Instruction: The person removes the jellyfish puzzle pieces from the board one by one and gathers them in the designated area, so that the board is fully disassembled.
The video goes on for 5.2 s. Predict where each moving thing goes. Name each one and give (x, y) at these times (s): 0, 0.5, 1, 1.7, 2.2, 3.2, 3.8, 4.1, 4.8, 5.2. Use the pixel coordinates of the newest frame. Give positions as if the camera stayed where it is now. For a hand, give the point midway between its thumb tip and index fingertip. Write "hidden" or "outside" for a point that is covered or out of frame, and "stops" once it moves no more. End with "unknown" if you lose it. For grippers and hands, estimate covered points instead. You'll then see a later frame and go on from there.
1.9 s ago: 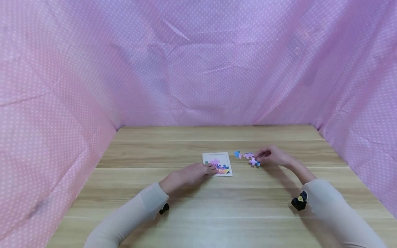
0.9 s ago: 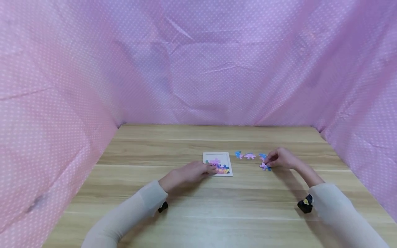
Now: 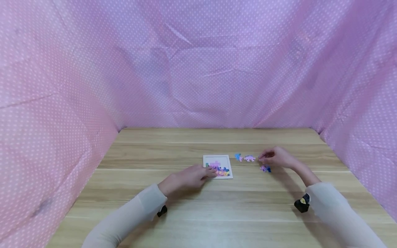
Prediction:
pink and purple puzzle center piece: (216, 165) (216, 165) (216, 165) (216, 165) (217, 164) (228, 162) (245, 165) (250, 167) stops
right hand: (261, 161) (243, 160) (226, 164) (217, 166) (217, 167) (227, 159) (244, 163) (249, 166) (251, 167) (249, 161)

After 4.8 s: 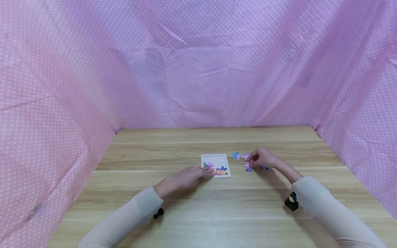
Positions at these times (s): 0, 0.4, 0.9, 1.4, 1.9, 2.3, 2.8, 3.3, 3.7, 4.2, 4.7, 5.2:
green and pink puzzle edge piece: (208, 165) (208, 165) (208, 165) (208, 165) (208, 165) (207, 165) (208, 164) (210, 163) (217, 162) (229, 164) (236, 166) (237, 167)
right hand: (248, 166) (246, 160) (235, 156) (219, 159) (210, 164) (208, 168) (208, 167) (209, 165) (217, 162) (229, 162) (236, 165) (237, 166)

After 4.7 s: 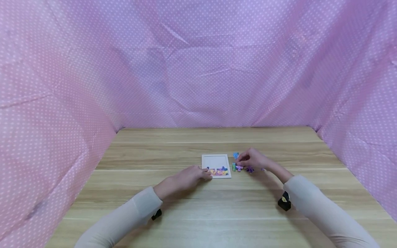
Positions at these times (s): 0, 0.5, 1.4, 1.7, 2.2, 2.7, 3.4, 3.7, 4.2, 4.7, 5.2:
left hand: (207, 180) (209, 182) (213, 177) (213, 177) (214, 174) (213, 174) (213, 173) (214, 173) (214, 177) stops
right hand: (237, 166) (238, 166) (238, 166) (236, 163) (227, 167) (226, 168) (224, 171) (223, 171) (223, 173) (224, 171) (227, 165)

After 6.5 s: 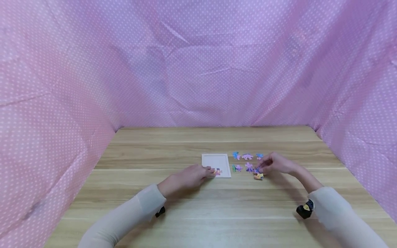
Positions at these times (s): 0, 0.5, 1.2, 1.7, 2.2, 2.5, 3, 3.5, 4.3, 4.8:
right hand: (258, 171) (263, 174) (263, 176) (263, 176) (262, 171) (258, 168) (250, 165) (236, 166) (215, 167) (211, 172)

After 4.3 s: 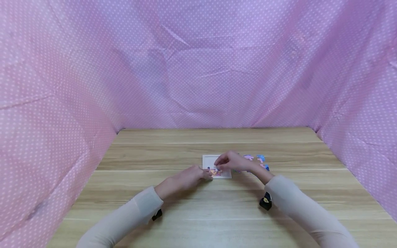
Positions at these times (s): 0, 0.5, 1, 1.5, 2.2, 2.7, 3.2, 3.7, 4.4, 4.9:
pink and orange puzzle edge piece: (216, 172) (215, 172) (216, 173) (216, 172) (221, 167) (231, 170) (245, 174) (251, 180) stops
right hand: (215, 168) (212, 173) (215, 175) (215, 174) (218, 167) (229, 166) (244, 171) (250, 178) (248, 175) (239, 170)

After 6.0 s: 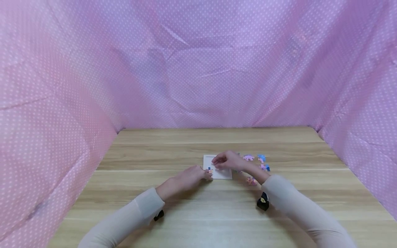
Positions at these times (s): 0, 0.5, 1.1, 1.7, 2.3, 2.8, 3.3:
yellow puzzle corner piece with blue tab: (210, 171) (209, 171) (209, 170) (209, 170) (216, 165) (231, 170) hidden
right hand: (213, 167) (207, 171) (206, 171) (206, 172) (215, 163) (231, 167) unknown

